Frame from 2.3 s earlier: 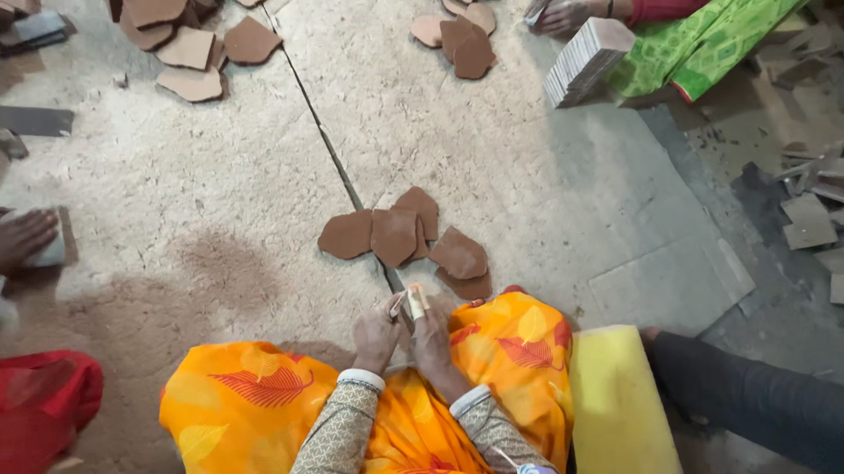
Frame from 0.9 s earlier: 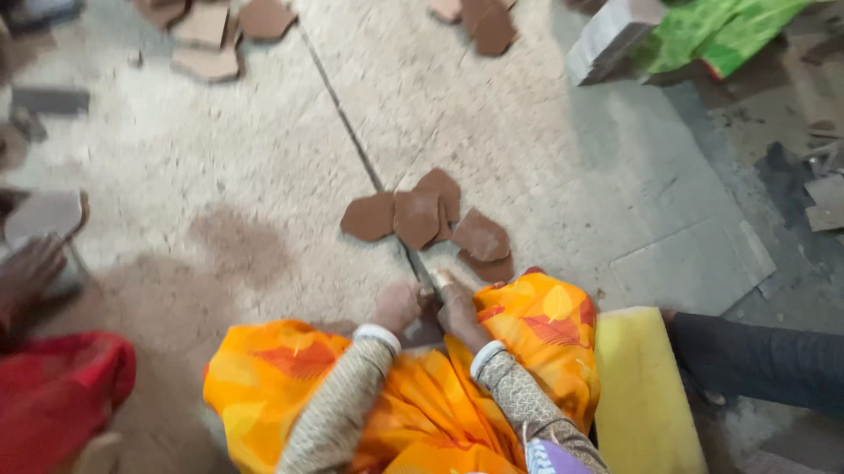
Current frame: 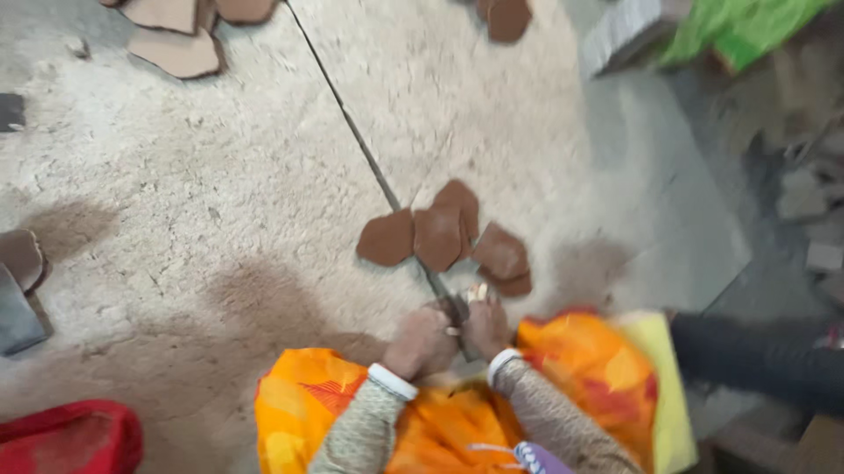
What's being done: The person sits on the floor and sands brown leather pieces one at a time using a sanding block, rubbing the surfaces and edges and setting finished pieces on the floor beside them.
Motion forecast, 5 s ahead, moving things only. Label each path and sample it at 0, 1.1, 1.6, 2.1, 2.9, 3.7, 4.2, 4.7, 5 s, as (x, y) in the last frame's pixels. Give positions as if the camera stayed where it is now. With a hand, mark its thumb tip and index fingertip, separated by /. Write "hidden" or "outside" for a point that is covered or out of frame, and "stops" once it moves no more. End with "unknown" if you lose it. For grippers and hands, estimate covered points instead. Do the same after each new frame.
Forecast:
brown leather piece: (451, 327) (459, 351) (445, 357) (454, 363) (450, 368) (446, 353) stops
left hand: (453, 333)/(451, 330) (469, 351)/(463, 340) (451, 354)/(443, 355) (455, 353)/(450, 357) (455, 356)/(454, 336) (448, 355)/(446, 346) (449, 355)/(453, 336) (451, 352)/(459, 337) (452, 355)/(452, 347)
right hand: (462, 315)/(470, 287) (482, 349)/(479, 318) (459, 368)/(454, 324) (461, 378)/(468, 332) (474, 383)/(472, 346) (468, 364)/(464, 324) (470, 366)/(464, 327) (471, 365)/(467, 328) (467, 369)/(457, 329)

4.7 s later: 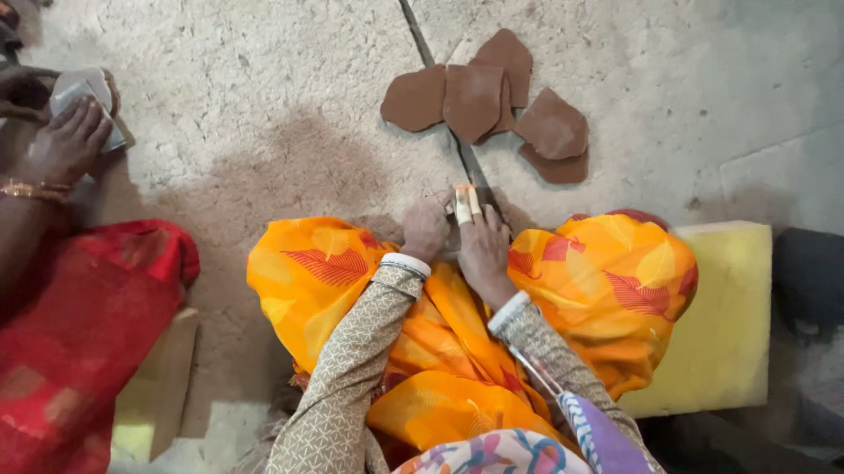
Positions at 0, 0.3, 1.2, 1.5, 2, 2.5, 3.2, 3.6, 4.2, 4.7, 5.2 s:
brown leather piece: (448, 211) (451, 211) (461, 199) (460, 194) (443, 183) (462, 194) (450, 198) (450, 209) (457, 199) (460, 200) (459, 215)
left hand: (449, 203)/(461, 189) (452, 208)/(455, 200) (455, 203)/(463, 179) (458, 199)/(463, 184) (454, 174)/(451, 176) (459, 193)/(462, 185) (461, 199)/(457, 196) (458, 206)/(455, 197) (451, 202)/(460, 187) (449, 206)/(463, 183) (462, 217)/(472, 198)
right hand: (473, 222)/(471, 180) (470, 226)/(464, 183) (474, 195)/(474, 183) (477, 206)/(479, 159) (457, 198)/(454, 154) (470, 192)/(467, 150) (474, 210)/(475, 168) (472, 210)/(472, 176) (471, 212)/(471, 173) (478, 220)/(476, 169) (478, 213)/(495, 190)

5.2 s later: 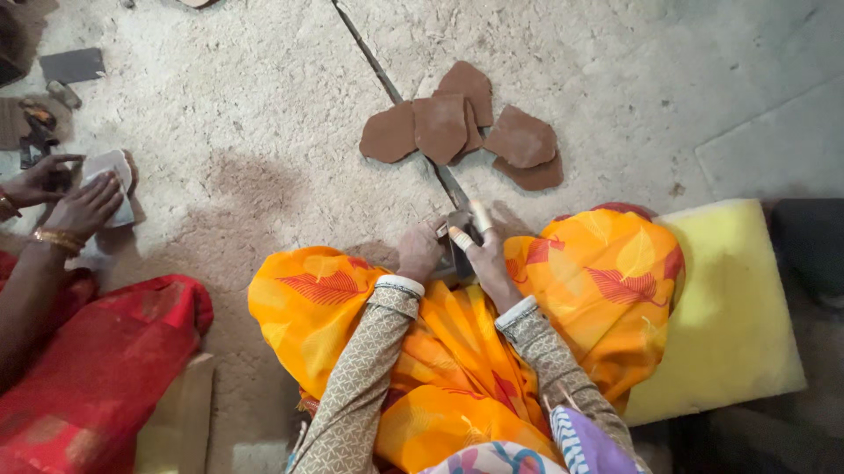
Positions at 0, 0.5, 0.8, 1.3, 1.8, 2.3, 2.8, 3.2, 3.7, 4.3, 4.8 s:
brown leather piece: (443, 233) (443, 236) (440, 233) (441, 230) (441, 228) (440, 230) (432, 231) (431, 231) (441, 231) (451, 230) (431, 250)
gray sanding block: (459, 237) (461, 239) (458, 229) (459, 221) (454, 205) (454, 210) (448, 230) (448, 227) (455, 214) (480, 222) (450, 235)
left hand: (447, 235)/(454, 216) (449, 229)/(450, 219) (443, 227)/(445, 219) (439, 231)/(443, 216) (437, 231)/(445, 215) (442, 227)/(444, 216) (441, 230)/(439, 229) (440, 226)/(441, 225) (438, 227)/(443, 217) (447, 236)/(454, 206) (428, 246)/(431, 244)
right hand: (458, 227)/(473, 205) (458, 205)/(473, 211) (446, 198)/(467, 201) (447, 194)/(468, 196) (448, 196)/(465, 193) (442, 196)/(462, 194) (438, 203)/(460, 202) (444, 206)/(461, 199) (441, 199)/(460, 197) (471, 189)/(476, 192) (451, 209)/(463, 201)

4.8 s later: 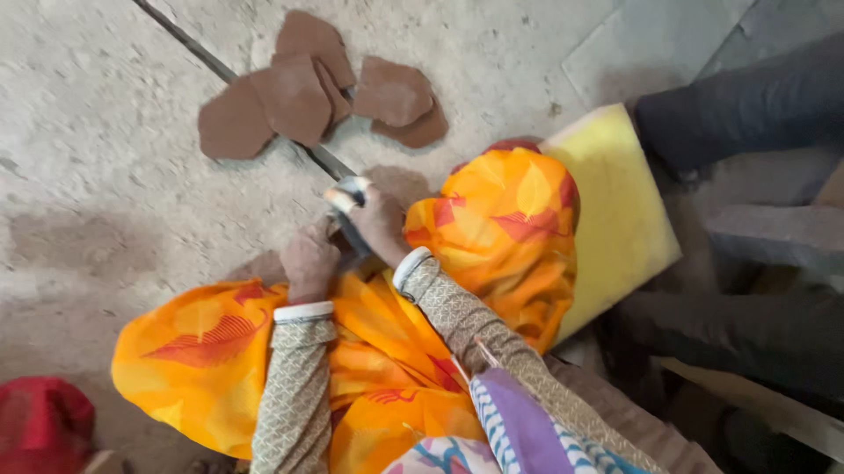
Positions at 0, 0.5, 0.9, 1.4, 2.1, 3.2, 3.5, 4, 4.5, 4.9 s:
brown leather piece: (336, 237) (341, 227) (337, 227) (331, 231) (335, 225) (335, 219) (334, 220) (333, 226) stops
gray sanding block: (351, 217) (357, 206) (353, 206) (344, 218) (350, 205) (350, 199) (350, 199) (345, 206) (344, 218) (352, 216)
left hand: (331, 234)/(335, 230) (318, 231)/(323, 229) (317, 223)/(323, 227) stops
right hand: (342, 189)/(353, 176) (338, 189)/(354, 179) (333, 189)/(350, 180) (332, 196)/(347, 179) (333, 188)/(346, 177) (335, 184)/(347, 173) (328, 181)/(347, 168) (323, 185)/(338, 171) (322, 188)/(341, 176) (331, 187)/(347, 172)

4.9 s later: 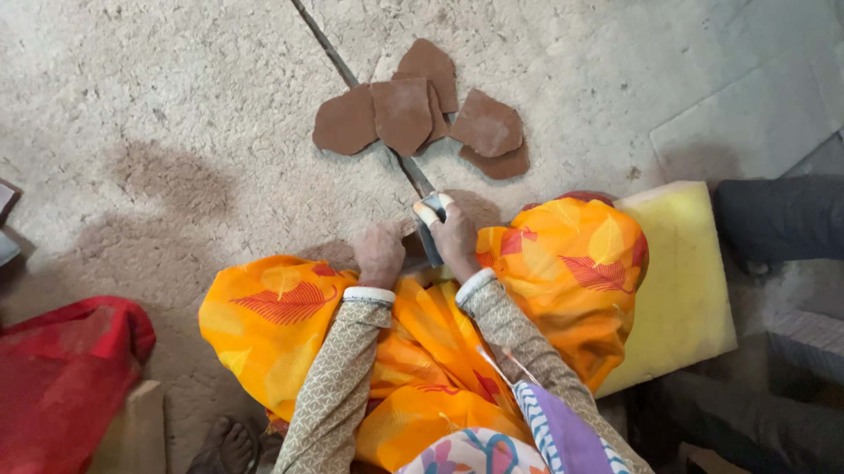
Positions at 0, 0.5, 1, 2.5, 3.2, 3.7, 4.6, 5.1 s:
brown leather piece: (411, 240) (415, 233) (409, 238) (413, 226) (411, 215) (431, 214) (414, 197) (417, 178)
gray sanding block: (430, 232) (438, 219) (434, 231) (440, 208) (457, 166) (480, 179) (562, 182) hidden
left hand: (393, 229)/(394, 232) (396, 227)/(394, 230) (394, 230)/(396, 233) (385, 210)/(390, 211) (391, 205)/(395, 209) (409, 204)/(412, 208) (403, 199)/(406, 198) (411, 182)/(401, 185)
right hand: (420, 201)/(436, 191) (424, 196)/(439, 190) (426, 204)/(440, 192) (421, 180)/(445, 170) (427, 148)/(436, 132) (455, 152)/(454, 138) (562, 146)/(543, 158) (670, 180)/(635, 186)

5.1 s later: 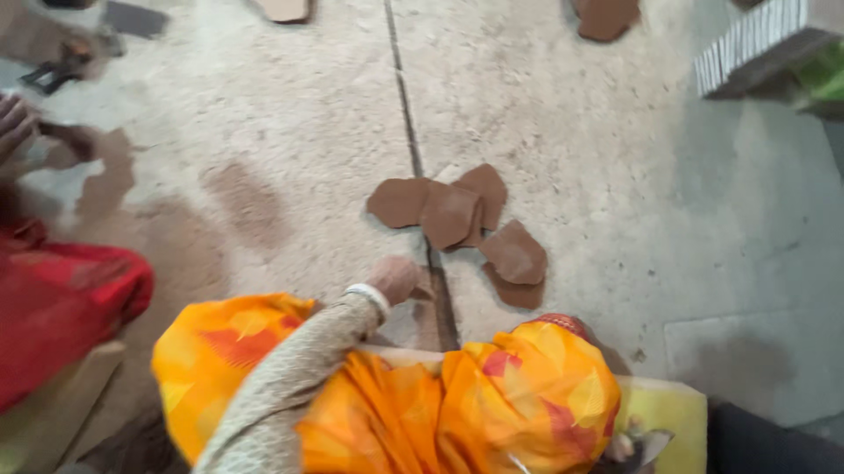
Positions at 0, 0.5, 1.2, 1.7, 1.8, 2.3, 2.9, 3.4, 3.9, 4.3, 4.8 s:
brown leather piece: (419, 287) (401, 293) (420, 312) (405, 324) (402, 322) stops
gray sanding block: hidden hidden (579, 396) (425, 328) (421, 336) (425, 317) (422, 338) (420, 332) (422, 314) (421, 320) (421, 321)
left hand: (412, 288)/(402, 287) (397, 277)/(396, 278) (404, 312)/(409, 310) (390, 312)/(391, 316) (388, 309)/(390, 313) (387, 308)/(388, 312) (388, 310)/(390, 312) (381, 314)/(385, 313) stops
right hand: (658, 401)/(622, 390) (655, 402)/(616, 395) (612, 388)/(575, 356) (424, 298)/(445, 300) (428, 299)/(443, 306) (424, 288)/(441, 294) (424, 294)/(440, 299) (422, 298)/(444, 302) (418, 293)/(439, 298) stops

